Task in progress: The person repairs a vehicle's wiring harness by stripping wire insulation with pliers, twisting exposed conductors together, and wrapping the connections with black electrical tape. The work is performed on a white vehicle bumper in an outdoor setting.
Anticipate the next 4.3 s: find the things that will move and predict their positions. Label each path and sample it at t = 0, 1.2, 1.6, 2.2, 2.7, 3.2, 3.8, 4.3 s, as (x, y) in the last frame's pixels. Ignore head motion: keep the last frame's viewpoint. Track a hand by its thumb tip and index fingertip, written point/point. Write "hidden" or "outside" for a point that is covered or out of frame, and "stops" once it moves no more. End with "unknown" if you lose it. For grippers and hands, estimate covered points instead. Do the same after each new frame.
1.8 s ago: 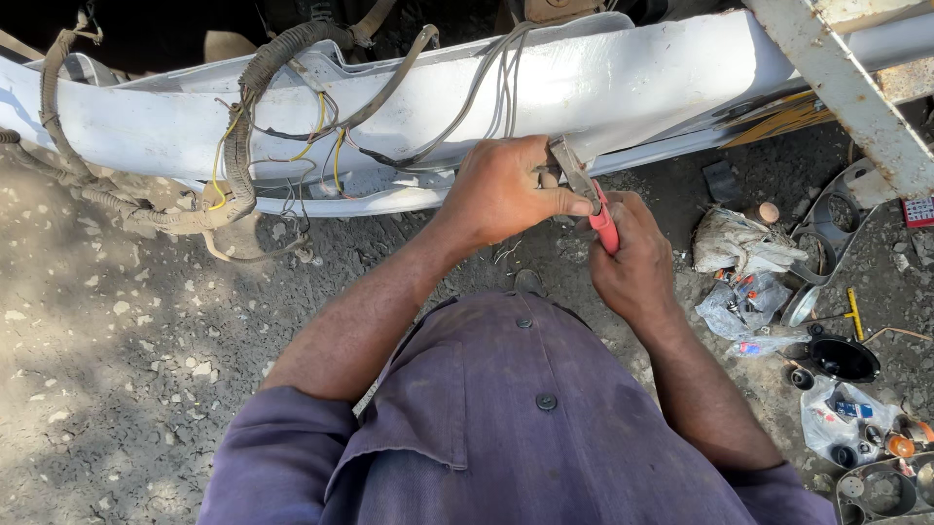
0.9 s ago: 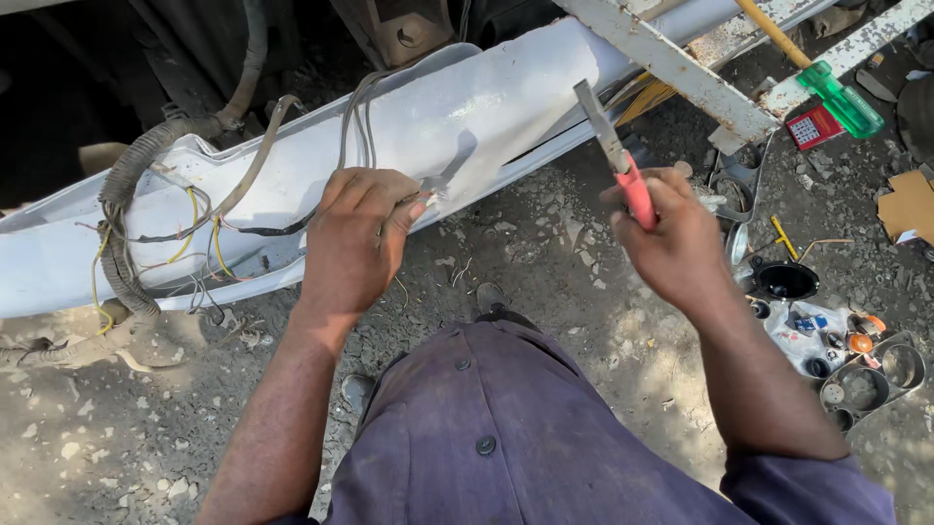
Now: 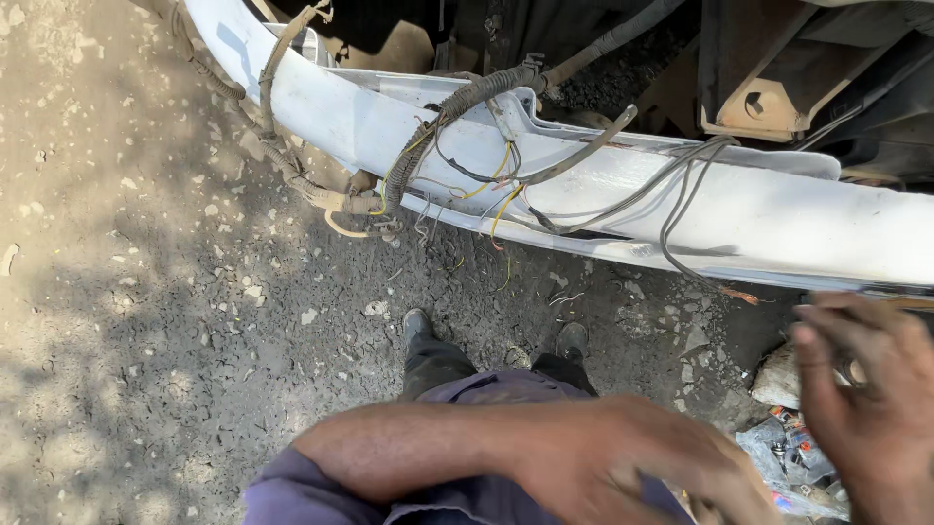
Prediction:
thin yellow wire: (505, 157) (441, 139) (499, 112) (525, 103) (513, 99) (520, 106) (506, 133) (507, 117)
grey wire pair with stripped ends: (680, 204) (680, 204) (680, 204) (638, 169) (623, 174) (625, 182) (623, 205) (615, 199)
left hand: (671, 504)/(684, 477) (420, 151)/(435, 135) (434, 166)/(411, 139) (613, 244)/(627, 216) (563, 252)/(569, 228) (580, 266)/(591, 247) (523, 215)/(531, 201) (501, 151)/(512, 118)

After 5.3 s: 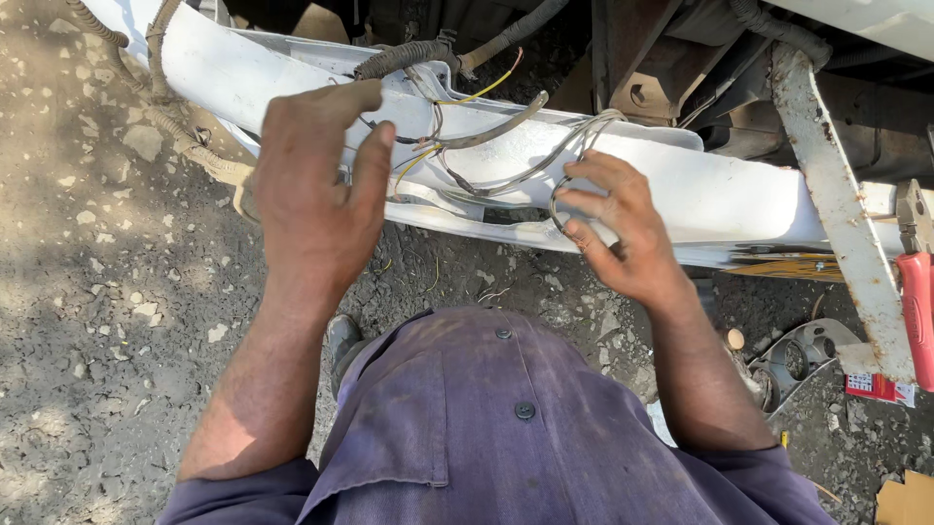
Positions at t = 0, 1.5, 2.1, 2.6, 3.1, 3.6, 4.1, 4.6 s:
thin yellow wire: (493, 86) (451, 86) hidden hidden (442, 125) (456, 69) (459, 82) (462, 95)
grey wire pair with stripped ends: (575, 153) (587, 127) (510, 107) (610, 83) (608, 90) (599, 84) hidden hidden
left hand: (387, 130)/(364, 85) (489, 120)/(493, 97) (487, 76)/(477, 76) (483, 132)/(476, 113) (463, 151)/(466, 69) (456, 106)/(441, 94) (474, 100)/(471, 92) (502, 119)/(500, 102)
right hand: (571, 211)/(563, 187) (508, 164)/(530, 160) (521, 102)/(522, 72) (496, 143)/(499, 111) (500, 119)/(493, 91) (483, 92)/(492, 58) (487, 84)/(498, 72) (516, 97)/(515, 91)

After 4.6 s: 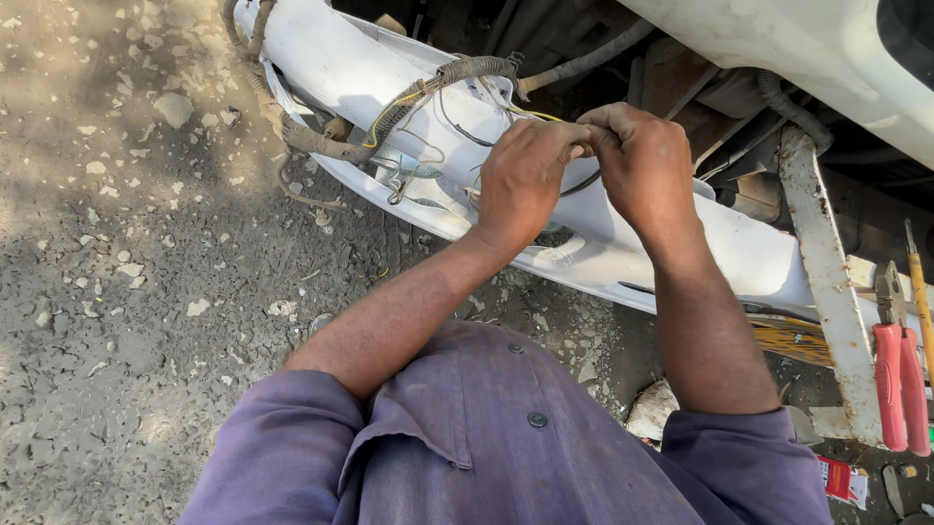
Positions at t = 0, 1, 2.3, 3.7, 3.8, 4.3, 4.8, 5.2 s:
thin yellow wire: (543, 115) (542, 123) (528, 126) (528, 131) (528, 133) stops
grey wire pair with stripped ends: hidden hidden (568, 148) (572, 133) (570, 131) (571, 131) (591, 136) (607, 141)
left hand: (570, 146)/(574, 131) (559, 154)/(560, 138) (540, 150)/(547, 145) (537, 156)/(541, 154) (535, 157)/(539, 156) (537, 155)/(541, 157) (539, 156)/(542, 155) (531, 157)/(535, 160)
right hand: (586, 131)/(585, 125) (580, 133)/(564, 152) (568, 140)/(569, 131) (547, 142)/(549, 164) (545, 140)/(544, 162) (540, 151)/(541, 163) (537, 174)/(553, 151) (540, 147)/(534, 160)

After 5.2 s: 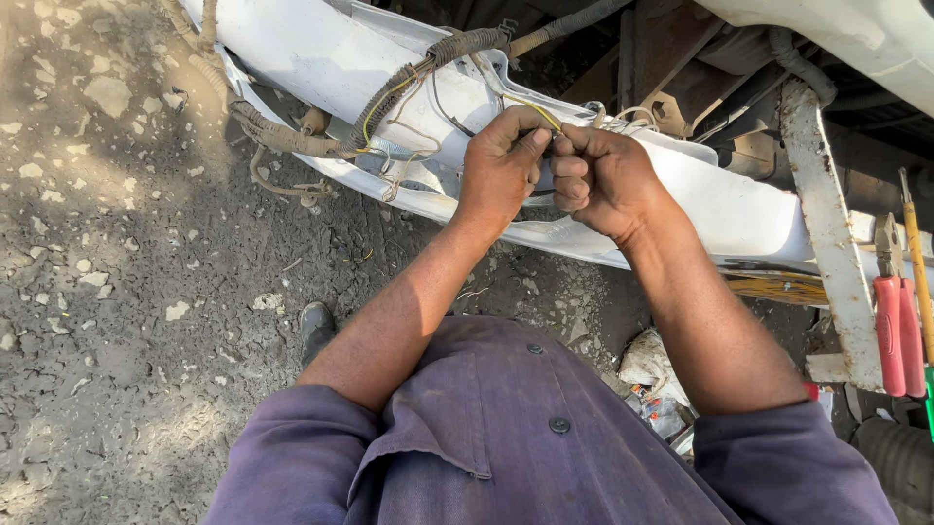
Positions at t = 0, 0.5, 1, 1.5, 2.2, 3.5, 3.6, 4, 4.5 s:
red-handled pliers: (893, 284) (852, 219) (773, 232) (653, 150) (659, 151) (646, 153) (647, 151) (644, 186) (651, 164)
thin yellow wire: (543, 112) (497, 87) (542, 103) (544, 103) (546, 105) (545, 111) (544, 107) (548, 109) (538, 107)
grey wire pair with stripped ends: (630, 114) (585, 110) (621, 132) (630, 107) (631, 105) (630, 108) (631, 106) (627, 102) (623, 104)
left hand: (544, 133)/(549, 135) (506, 111)/(507, 86) (547, 124)/(562, 112) (548, 126)/(567, 98) (553, 129)/(575, 104) (549, 137)/(571, 114) (549, 136)/(572, 112) (549, 137)/(571, 116) (546, 132)/(566, 109)
right hand: (558, 122)/(548, 135) (782, 255)/(856, 238) (740, 275)/(742, 273) (654, 203)/(682, 168) (670, 199)/(689, 158) (669, 182)/(711, 158) (668, 180)/(712, 151) (652, 226)/(665, 237) (671, 204)/(705, 169)

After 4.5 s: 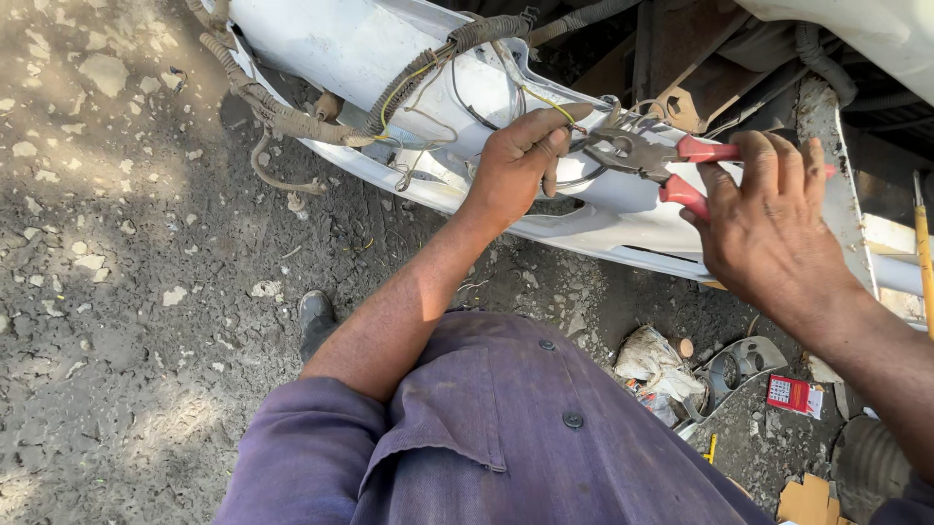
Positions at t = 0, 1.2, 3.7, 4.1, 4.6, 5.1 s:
red-handled pliers: (677, 168) (678, 158) hidden outside stops
thin yellow wire: (559, 109) (561, 112) (575, 98) (575, 98) (583, 38) (603, 53)
grey wire pair with stripped ends: (645, 106) (644, 109) (654, 142) (657, 129) (676, 107) hidden
left hand: (565, 135)/(586, 111) (565, 139)/(586, 115) (562, 188)/(557, 162) (552, 202)/(540, 161) (547, 197)/(562, 141) (579, 64)/(586, 49)
right hand: (692, 206)/(726, 171) (702, 189)/(757, 191) unknown

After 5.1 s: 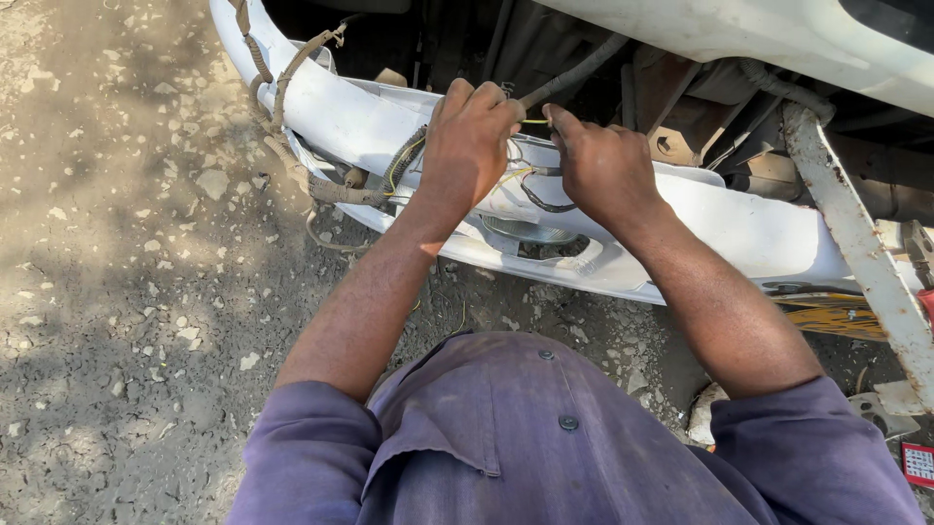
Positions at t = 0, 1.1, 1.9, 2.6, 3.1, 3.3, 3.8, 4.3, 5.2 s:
black electrical tape roll: hidden (509, 174) hidden hidden hidden (578, 230) (525, 173) (516, 181) (544, 128)
thin yellow wire: (534, 121) (528, 134) (535, 144) (526, 156) (533, 147) (527, 147) (525, 149) (522, 152) (518, 160)
grey wire pair with stripped ends: hidden hidden (649, 152) hidden hidden hidden hidden (637, 153) (620, 152)
left hand: (521, 131)/(524, 118) (557, 209)/(504, 121) outside outside (613, 501)/(638, 479) (605, 308)/(577, 273) (537, 195)/(526, 178) (525, 217)/(516, 201) (543, 154)/(513, 161)
right hand: (560, 136)/(550, 110) (544, 159)/(554, 120) (563, 178)/(565, 156) (556, 181)/(551, 171) (557, 176)/(551, 167) (553, 171)/(548, 164) (549, 154)/(541, 140) (553, 162)/(557, 164) (538, 167)/(547, 172)

